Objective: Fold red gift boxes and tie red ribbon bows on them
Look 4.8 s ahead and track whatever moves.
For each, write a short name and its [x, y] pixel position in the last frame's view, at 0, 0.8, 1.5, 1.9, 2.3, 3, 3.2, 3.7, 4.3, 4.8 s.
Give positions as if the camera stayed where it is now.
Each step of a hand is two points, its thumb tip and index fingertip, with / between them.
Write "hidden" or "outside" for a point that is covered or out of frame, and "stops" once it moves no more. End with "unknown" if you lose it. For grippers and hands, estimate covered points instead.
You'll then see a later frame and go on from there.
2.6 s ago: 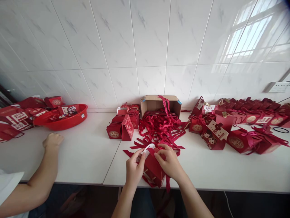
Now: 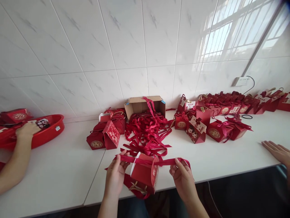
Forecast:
red gift box with rope handles: [145, 173] [143, 175] [150, 171] [151, 174] [155, 173] [155, 176] stops
red satin ribbon: [152, 162] [156, 160] [155, 148] [159, 147] [163, 148] [167, 146] [166, 146] [154, 133] [155, 140] [152, 142]
left hand: [120, 155]/[124, 151] [120, 149]/[126, 143] [141, 143]/[147, 137] [144, 145]/[150, 138] [141, 141]/[148, 140] [143, 133]/[151, 131] [144, 133]/[152, 131] [153, 138]/[157, 149] [152, 142]/[152, 150] [148, 144]/[154, 145]
right hand: [175, 160]/[175, 164] [172, 151]/[173, 160] [154, 141]/[153, 151] [160, 138]/[156, 147] [164, 138]/[162, 143] [170, 132]/[165, 136] [168, 131]/[162, 132] [161, 134]/[158, 135] [160, 139]/[154, 142] [162, 142]/[154, 139]

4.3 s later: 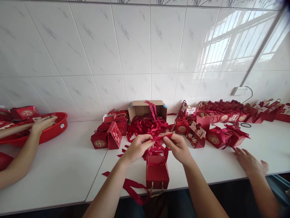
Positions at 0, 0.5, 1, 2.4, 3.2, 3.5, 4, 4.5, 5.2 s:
red gift box with rope handles: [157, 171] [157, 171] [157, 171] [156, 169] [156, 170] [156, 170] [156, 170] [156, 171] [156, 178]
red satin ribbon: [159, 139] [156, 140] [157, 161] [156, 165] [156, 166] [156, 166] [156, 166] [155, 163] [156, 164]
right hand: [163, 138]/[157, 141] [165, 141]/[157, 138] [194, 162]/[192, 167] [163, 161]/[168, 164] [161, 168]/[158, 160] [163, 167]/[162, 161] [172, 169]/[175, 178] [166, 160]/[165, 167] [159, 172]/[159, 173]

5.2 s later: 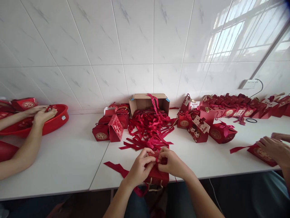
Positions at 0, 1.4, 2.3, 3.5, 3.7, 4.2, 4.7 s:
red satin ribbon: [157, 157] [153, 155] [153, 163] [157, 163] stops
left hand: [153, 161]/[158, 164] [147, 156]/[149, 158] [149, 156]/[151, 156] [154, 163]/[150, 157] [155, 163]/[148, 160] [156, 164]/[146, 161] [137, 159]/[141, 159]
right hand: [161, 165]/[161, 166] [152, 162]/[149, 163] [150, 181]/[146, 178] [165, 170]/[166, 172] [167, 171]/[173, 176] [169, 173]/[178, 179] [172, 183]/[174, 160]

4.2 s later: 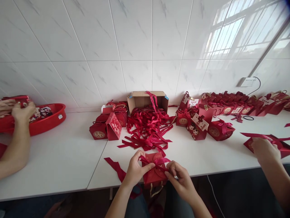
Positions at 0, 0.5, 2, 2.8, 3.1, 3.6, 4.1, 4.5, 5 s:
red gift box with rope handles: [154, 169] [154, 169] [203, 128] stops
red satin ribbon: [156, 162] [156, 163] [206, 122] stops
red satin ribbon: [119, 170] [119, 170] [119, 170] [142, 165] [145, 161] [159, 155] [159, 160] [156, 153] [148, 149]
pile of red ribbons: [148, 128] [148, 128] [148, 128] [148, 128] [148, 128] [148, 128] [149, 127] [149, 124] [146, 122]
red gift box with cream tag: [198, 127] [198, 127] [218, 122] stops
red gift box with gold emblem and bow: [221, 130] [221, 130] [234, 130] stops
left hand: [154, 162]/[145, 160] [135, 158]/[140, 158] [139, 164]/[140, 166] [137, 162]/[137, 161] [141, 175]/[143, 168] [133, 169]/[135, 160] [136, 153]/[133, 146] [142, 137]/[139, 134] [137, 135]/[132, 128]
right hand: [168, 171]/[176, 177] [171, 181]/[173, 158] [201, 133]/[214, 132] [149, 167]/[149, 170] [159, 159]/[160, 161] [207, 151]/[202, 146] [186, 154]/[190, 147] [179, 146]/[182, 141] [149, 128]/[150, 126]

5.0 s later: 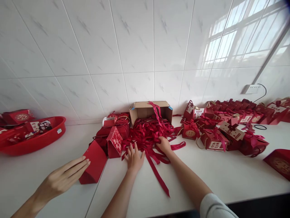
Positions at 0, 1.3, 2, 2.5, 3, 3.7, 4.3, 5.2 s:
red satin ribbon: [156, 173] [153, 167] stops
pile of red ribbons: [152, 137] [164, 137] [170, 139] stops
red strap handle with gold stud: hidden hidden [176, 158] [180, 159] [188, 170] [181, 188] [176, 205] [173, 211]
left hand: [142, 150]/[136, 143] [143, 152]/[141, 148] [144, 152]/[141, 148] [144, 152]/[141, 148] [143, 151]/[142, 147] [173, 197]/[178, 188] [166, 206]/[172, 209] [166, 217]/outside
right hand: [155, 142]/[156, 140] [177, 162]/[174, 155] [194, 158]/[191, 155] [180, 165]/[181, 163] [193, 179]/[192, 177] [182, 196]/[181, 194] [177, 207]/[174, 207] outside/[167, 215]

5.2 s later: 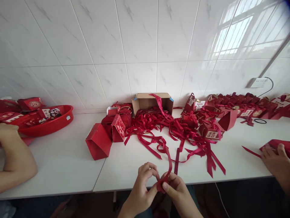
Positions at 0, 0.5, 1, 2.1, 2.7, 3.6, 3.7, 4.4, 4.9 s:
red strap handle with gold stud: [165, 178] [160, 176] [168, 183] [155, 187] [160, 189] [154, 183] [153, 183] [155, 189] [156, 185]
small red patterned gift box: [118, 128] [118, 128] [118, 126] [152, 170] [154, 176] [161, 185] [160, 184] stops
left hand: [159, 183]/[159, 184] [157, 179]/[156, 177] [124, 131]/[112, 124] [146, 165]/[147, 163] [150, 178]/[150, 170] [153, 177]/[157, 175] [154, 177]/[159, 175] [156, 187]/[162, 183] [156, 185]/[160, 178]
right hand: [163, 183]/[160, 181] [160, 181]/[159, 179] [164, 185]/[165, 182] [156, 169]/[153, 168] [157, 172]/[160, 171] [157, 194]/[163, 194] [157, 195]/[164, 195] [160, 194]/[166, 193] [161, 193]/[168, 193]

